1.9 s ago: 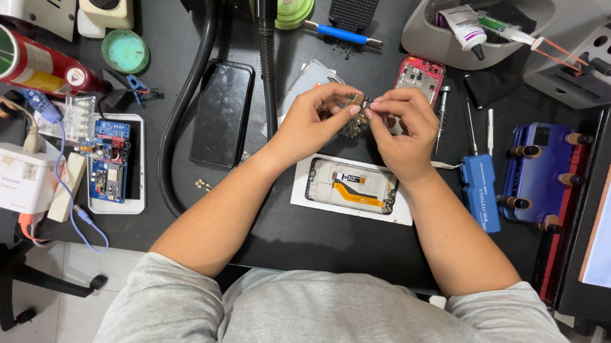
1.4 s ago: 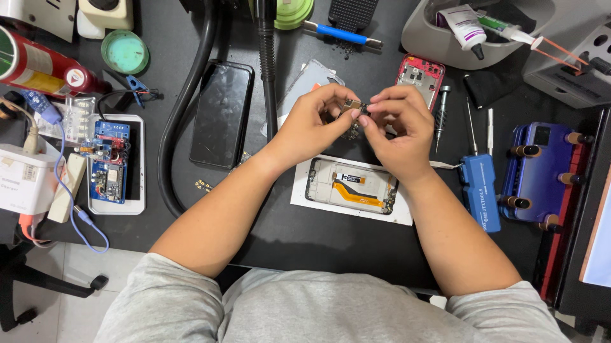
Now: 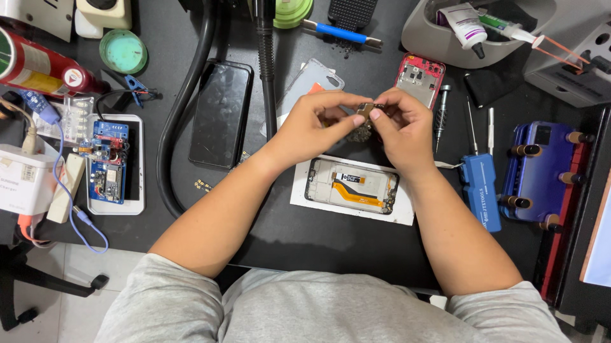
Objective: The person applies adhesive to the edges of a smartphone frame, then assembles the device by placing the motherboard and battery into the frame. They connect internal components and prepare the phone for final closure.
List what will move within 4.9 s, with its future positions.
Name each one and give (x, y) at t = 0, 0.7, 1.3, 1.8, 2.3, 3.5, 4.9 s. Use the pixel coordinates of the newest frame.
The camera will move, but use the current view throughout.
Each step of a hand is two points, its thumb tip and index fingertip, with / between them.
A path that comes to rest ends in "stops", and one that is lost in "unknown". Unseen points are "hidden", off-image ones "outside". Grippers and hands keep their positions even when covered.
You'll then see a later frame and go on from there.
phone motherboard: (362, 120) (362, 118) (361, 117) (363, 117) (363, 115) (280, 39) (276, 31)
left hand: (357, 122)/(369, 105) (354, 111)/(364, 96) (353, 110)/(364, 96) (355, 111)/(366, 97) (354, 109)/(365, 94) (259, 30)/(257, 14) (257, 34)/(248, 25)
right hand: (371, 109)/(373, 106) (370, 114)/(376, 90) (376, 112)/(387, 86) (378, 112)/(390, 88) (374, 114)/(386, 86) (321, 144)/(294, 101) (299, 140)/(289, 105)

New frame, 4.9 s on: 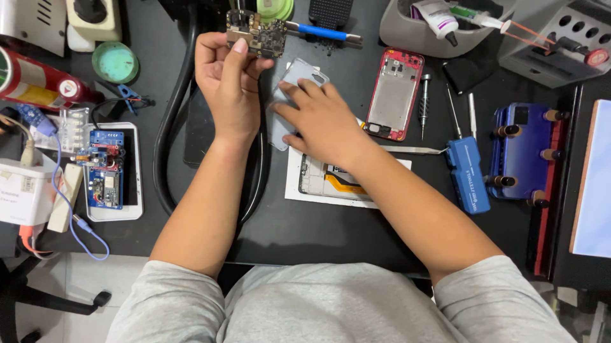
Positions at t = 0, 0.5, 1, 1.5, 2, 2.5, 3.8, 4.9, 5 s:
phone motherboard: (257, 34) (258, 37) (260, 36) (333, 72) (379, 104) (383, 128) (373, 109) (397, 104) (402, 106)
phone screen frame with orange flex cable: (340, 179) (340, 179) (340, 179) (340, 179) (349, 178) (349, 178) (365, 117) (356, 105) (359, 109)
small orange card: hidden (337, 87) (354, 86) (333, 96) stops
left hand: (238, 38)/(229, 30) (241, 40)/(230, 33) (241, 39)/(232, 32) (317, 83)/(300, 70) (328, 204)/(347, 152) (325, 198)/(342, 153) (361, 144)/(351, 107) (337, 114)/(346, 95) (335, 113)/(347, 96)
right hand: (288, 139)/(276, 106) (327, 129)/(312, 108) (373, 67)/(372, 56) (335, 86)/(343, 62) (384, 111)/(387, 95) (383, 133)/(385, 118) (371, 112)/(358, 102) (392, 106)/(399, 95) (398, 107)/(404, 96)

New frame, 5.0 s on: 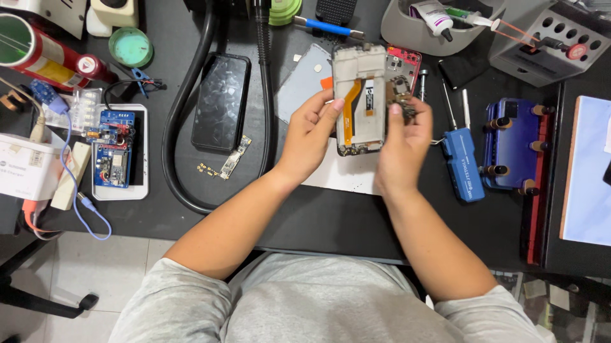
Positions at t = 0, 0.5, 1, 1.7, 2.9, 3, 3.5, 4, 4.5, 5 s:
phone motherboard: (401, 99) (396, 104) (397, 93) (382, 103) (362, 112) (361, 112) (364, 114) (369, 121) (375, 132) (361, 109)
phone screen frame with orange flex cable: (361, 100) (351, 123) (348, 131) (349, 136) (355, 136) (355, 136) (356, 139) (357, 147) (360, 158) (353, 138)
left hand: (339, 104)/(350, 90) (339, 106)/(355, 94) (349, 113)/(355, 104) (352, 124)/(355, 109) (355, 129)/(349, 122) (356, 127)/(351, 121) (358, 128)/(354, 124) (349, 120)/(362, 121) (357, 129)/(363, 141) (338, 109)/(356, 115)
right hand: (397, 100)/(403, 90) (393, 111)/(401, 101) (403, 107)/(416, 90) (393, 113)/(407, 95) (381, 120)/(384, 106) (382, 119)/(384, 106) (382, 121)/(388, 109) (382, 126)/(392, 105) (375, 123)/(373, 119) (366, 130)/(365, 114)

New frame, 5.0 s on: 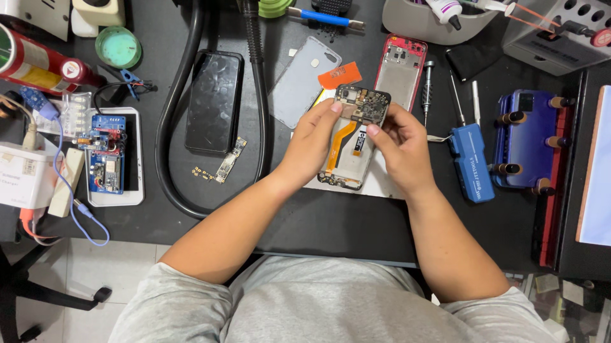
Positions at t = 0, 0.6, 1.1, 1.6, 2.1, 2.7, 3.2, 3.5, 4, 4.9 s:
phone motherboard: (363, 105) (373, 111) (369, 109) (374, 115) (373, 111) (376, 117) (377, 118) (372, 112) (366, 104) (364, 102)
phone screen frame with orange flex cable: (354, 137) (364, 138) (361, 140) (365, 139) (364, 138) (365, 141) (367, 142) (363, 139) (361, 134) (359, 139)
left hand: (338, 106)/(357, 111) (351, 118)/(360, 123) (344, 117)/(356, 124) (351, 121)/(355, 127) (350, 119)/(354, 130) (354, 127)/(360, 125) (354, 126)/(361, 126) (349, 118)/(353, 128) (343, 115)/(357, 114) (339, 109)/(362, 113)
right hand: (368, 127)/(367, 110) (365, 127)/(369, 109) (361, 127)/(366, 110) (364, 128)/(366, 117) (367, 129)/(369, 112) (368, 129)/(366, 120) (366, 132)/(371, 120) (365, 131)/(366, 112) (376, 130)/(383, 103) (366, 131)/(371, 114)

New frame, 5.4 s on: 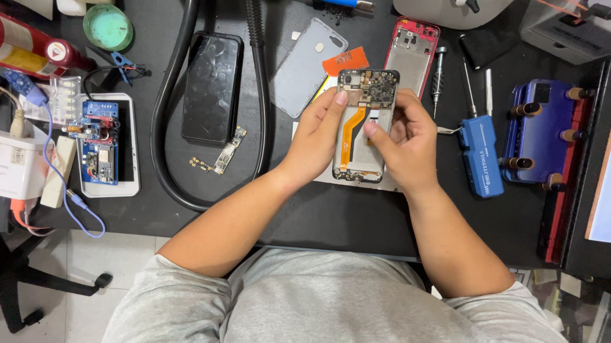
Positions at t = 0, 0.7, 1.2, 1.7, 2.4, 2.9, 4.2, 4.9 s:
phone motherboard: (368, 89) (351, 72) (314, 36) (292, 3) outside (336, 34) (346, 42) (374, 69)
phone screen frame with orange flex cable: (364, 126) (355, 109) (329, 77) (317, 46) (317, 41) (342, 75) (359, 79) (370, 105)
white phone battery with yellow edges: (325, 88) hidden hidden (352, 112) (396, 77) (401, 90) (365, 99) (369, 122)
left hand: (342, 94)/(365, 99) (328, 87)/(352, 83) (287, 58)/(312, 41) (214, 34)/(306, 6) (221, 35)/(304, 1) (306, 57)/(347, 42) (345, 91)/(351, 52) (356, 108)/(368, 73)
right hand: (367, 125)/(377, 100) (363, 118)/(373, 96) (415, 91)/(422, 73) (338, 120)/(352, 83) (410, 62)/(405, 51) (411, 98)/(431, 70) (355, 123)/(379, 88) (399, 100)/(399, 81)

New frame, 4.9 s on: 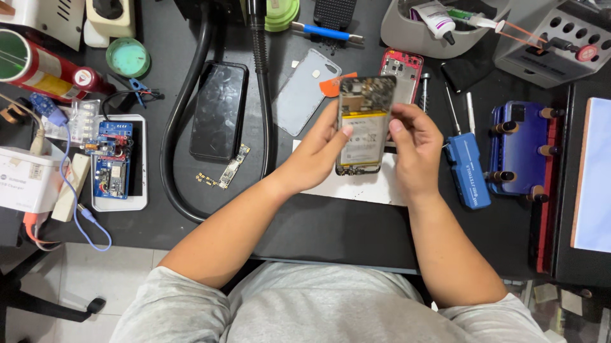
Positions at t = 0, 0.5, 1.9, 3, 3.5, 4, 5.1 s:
phone motherboard: (367, 94) (373, 101) (380, 112) (376, 103) (372, 100) (374, 101) (386, 112)
phone screen frame with orange flex cable: (364, 126) (367, 131) (371, 143) (365, 135) (361, 134) (364, 134) (373, 140)
white phone battery with yellow edges: (363, 139) (364, 145) (366, 158) (359, 149) (356, 148) (359, 149) (366, 154)
left hand: (351, 129)/(361, 98) (355, 135)/(367, 106) (359, 144)/(372, 112) (354, 134)/(362, 97) (351, 131)/(356, 92) (352, 133)/(355, 91) (362, 144)/(367, 99)
right hand: (390, 122)/(390, 105) (389, 123)/(389, 112) (392, 137)/(395, 126) (392, 128)/(395, 123) (385, 131)/(388, 124) (385, 135)/(394, 117) (393, 137)/(391, 126)

